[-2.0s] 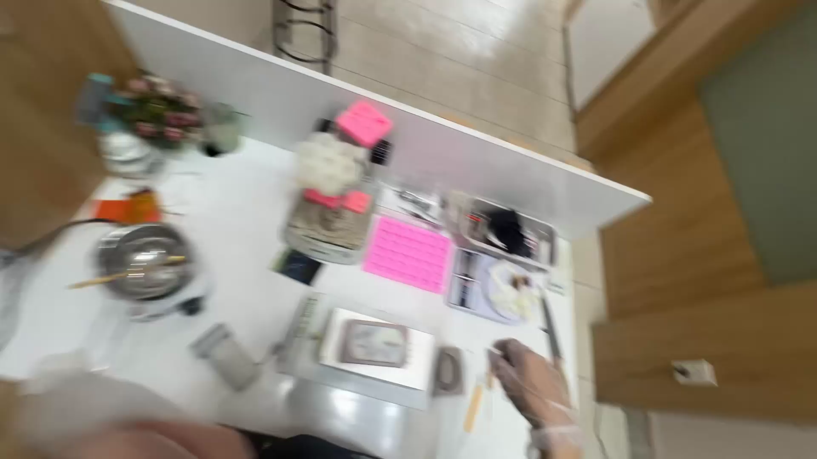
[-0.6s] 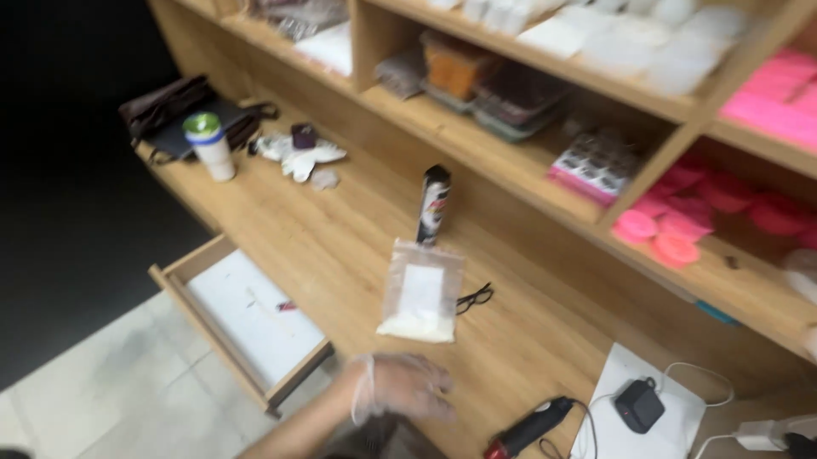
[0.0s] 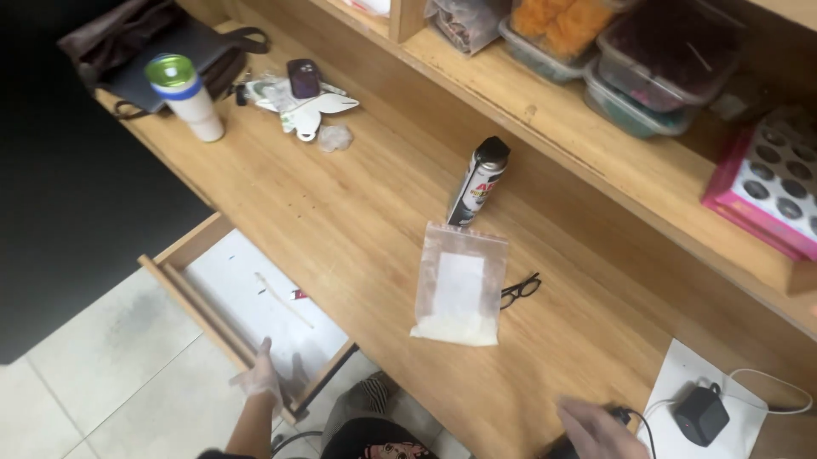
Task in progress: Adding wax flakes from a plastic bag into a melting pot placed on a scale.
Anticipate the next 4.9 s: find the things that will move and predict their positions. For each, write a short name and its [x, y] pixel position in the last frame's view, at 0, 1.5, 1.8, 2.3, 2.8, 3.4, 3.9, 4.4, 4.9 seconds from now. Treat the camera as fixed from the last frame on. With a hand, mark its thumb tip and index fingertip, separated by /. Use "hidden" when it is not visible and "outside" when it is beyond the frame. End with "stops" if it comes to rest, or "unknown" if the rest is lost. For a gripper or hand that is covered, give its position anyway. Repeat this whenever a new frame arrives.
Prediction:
clear zip bag of wax flakes: [460, 286] [290, 286] [227, 305] [96, 317] [6, 358] outside [88, 293] [203, 245] [225, 250]
small flat white flower-shaped mold: hidden [151, 271] [151, 271] [151, 271] [151, 271] [225, 257] [297, 249] [401, 243] [348, 234]
left hand: [269, 338]/[237, 382] [304, 291]/[299, 302] [225, 281]/[250, 295] [77, 322]/[108, 371] [43, 361]/[83, 357] outside [47, 309]/[66, 297] [213, 245]/[216, 254] [235, 240]/[239, 247]
right hand: [562, 416]/[563, 414] [318, 313]/[312, 303] [215, 306]/[226, 303] [87, 367]/[114, 356] outside/[42, 372] [237, 274]/[234, 257] [320, 241]/[318, 234] [416, 239]/[440, 228] [220, 265]/[236, 264]

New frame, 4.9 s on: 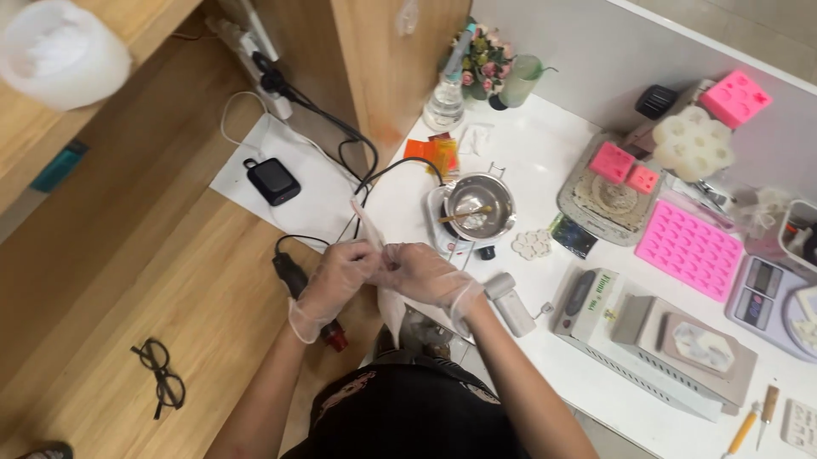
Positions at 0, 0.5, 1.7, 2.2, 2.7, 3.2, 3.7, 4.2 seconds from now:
clear zip bag of wax flakes: [382, 270] [377, 259] [406, 242] [415, 246] [388, 267] [394, 267] [404, 227] [414, 215]
gold long-handled spoon: [465, 214] [465, 214] [477, 195] [530, 192] [491, 198] [458, 204] [430, 209] [500, 158]
left hand: [381, 256]/[385, 263] [321, 266]/[319, 279] [392, 238]/[389, 250] [392, 234]/[387, 250] [368, 255]/[360, 269] [380, 232]/[376, 241] [374, 209]/[372, 223] [386, 204]/[384, 220]
right hand: [376, 286]/[384, 281] [429, 230]/[425, 238] [483, 195]/[483, 192] [559, 180]/[547, 187] [366, 237]/[367, 235] [378, 241]/[379, 239] [449, 177]/[445, 185] [529, 133]/[527, 136]

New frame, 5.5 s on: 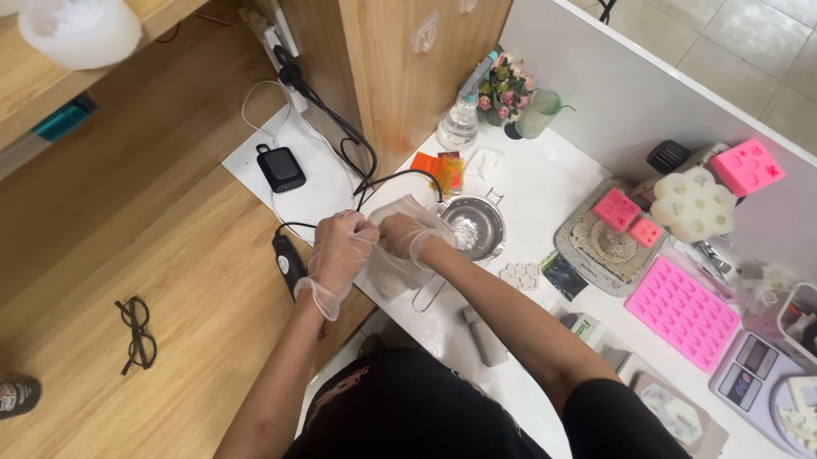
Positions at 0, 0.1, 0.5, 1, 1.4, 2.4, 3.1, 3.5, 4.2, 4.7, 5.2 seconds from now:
clear zip bag of wax flakes: [398, 255] [395, 262] [390, 255] [401, 235] [414, 235] [396, 247] [397, 255] [406, 241] [411, 241] [406, 240] [399, 257]
gold long-handled spoon: hidden hidden [383, 240] [430, 215] [481, 193] [394, 227] [411, 226] [420, 226] [490, 240] [449, 217] [430, 227]
left hand: [375, 227]/[366, 243] [373, 226]/[365, 241] [370, 217]/[360, 233] [381, 225]/[374, 241] [399, 221]/[391, 236] [377, 224]/[369, 238] [377, 222]/[376, 232] [388, 223]/[382, 233] [394, 224]/[388, 235] [388, 223]/[379, 237] [378, 226]/[375, 234]
right hand: [388, 249]/[381, 241] [394, 255]/[387, 242] [384, 221]/[383, 229] [459, 175]/[452, 185] [519, 166]/[514, 172] [408, 219]/[397, 214] [381, 229]/[380, 232] [439, 190]/[432, 199] [504, 241]/[500, 239] [482, 211]/[476, 208] [377, 238]/[381, 241]

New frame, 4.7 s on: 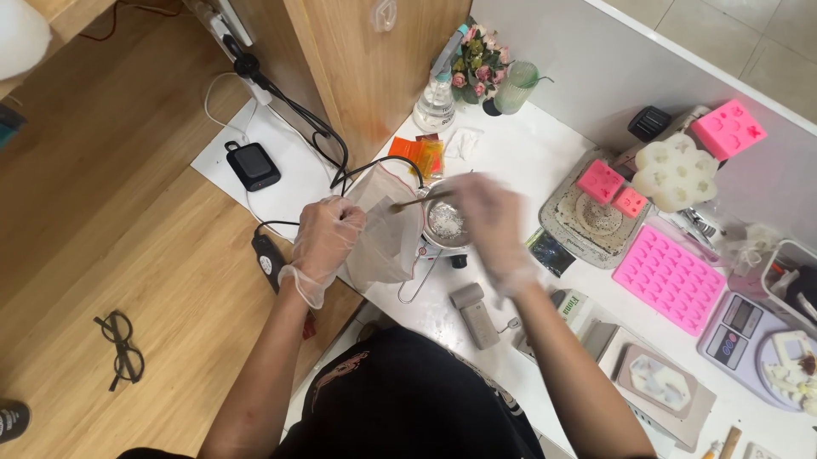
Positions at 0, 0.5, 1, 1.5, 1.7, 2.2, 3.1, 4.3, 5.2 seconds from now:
clear zip bag of wax flakes: [382, 227] [376, 244] [384, 229] [393, 220] [389, 216] [389, 218] [378, 241] [404, 216] [395, 240]
gold long-handled spoon: [421, 200] [405, 211] [392, 220] [448, 175] [499, 167] [484, 213] hidden [490, 217] [423, 222]
left hand: [361, 211]/[353, 226] [351, 214]/[350, 223] [359, 207]/[354, 221] [378, 200]/[372, 215] [370, 203]/[366, 214] [363, 204]/[358, 218] [345, 201]/[340, 218] [375, 203]/[366, 219] [365, 200]/[360, 214]
right hand: [454, 191]/[448, 188] [358, 225]/[363, 228] [401, 181]/[400, 194] [480, 140]/[473, 153] [544, 143]/[535, 150] [503, 215]/[497, 212] [364, 215]/[363, 222] [513, 210]/[506, 208] [379, 223]/[381, 221]

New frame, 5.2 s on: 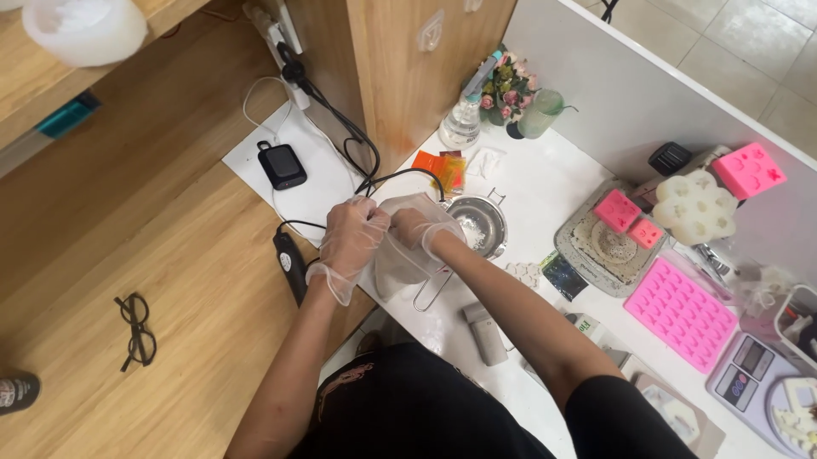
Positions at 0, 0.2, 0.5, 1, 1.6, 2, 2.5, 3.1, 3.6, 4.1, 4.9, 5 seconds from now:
clear zip bag of wax flakes: [408, 252] [404, 256] [409, 246] [412, 233] [409, 233] [407, 247] [406, 256] [415, 228] [402, 225] [395, 233] [395, 253] [400, 242]
gold long-handled spoon: [437, 237] [422, 237] [401, 237] [442, 218] [514, 229] [394, 233] [412, 226] [438, 217] [511, 215] [398, 220] [383, 236] [395, 232]
left hand: [383, 211]/[377, 225] [384, 206]/[376, 222] [389, 212]/[381, 227] [392, 215]/[383, 228] [399, 233]/[385, 247] [392, 237]/[383, 249] [390, 234]/[383, 243] [389, 228]/[382, 239] [378, 226]/[370, 237] [379, 228]/[373, 240] [371, 222]/[368, 231] [373, 220]/[368, 231]
right hand: [391, 236]/[393, 234] [390, 233]/[393, 234] [407, 210]/[404, 221] [470, 181]/[466, 190] [538, 231]/[530, 230] [399, 226]/[394, 226] [389, 228]/[386, 239] [470, 185]/[464, 195] [535, 207]/[525, 208] [421, 221]/[409, 213] [388, 218]/[387, 228] [408, 201]/[404, 212]

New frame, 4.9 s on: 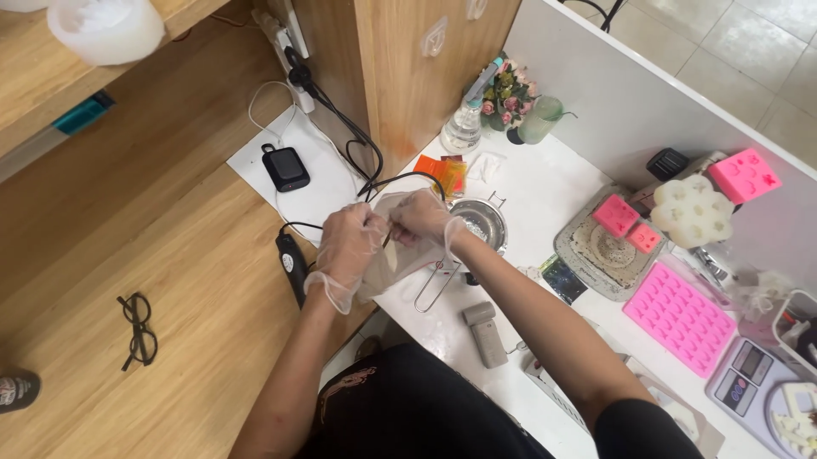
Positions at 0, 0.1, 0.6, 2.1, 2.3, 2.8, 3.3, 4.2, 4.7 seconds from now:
clear zip bag of wax flakes: [401, 251] [406, 240] [415, 220] [396, 255] [397, 254] [416, 222] [412, 223] [402, 246] [404, 254]
gold long-handled spoon: [388, 235] [400, 231] [508, 193] hidden hidden [435, 215] [521, 236] hidden hidden
right hand: [394, 217]/[393, 227] [414, 201]/[410, 212] [547, 175]/[540, 181] [381, 250]/[386, 243] [379, 229]/[384, 239] [461, 186]/[456, 195] [538, 229]/[532, 226] [396, 233]/[397, 232] [398, 228]/[402, 237]

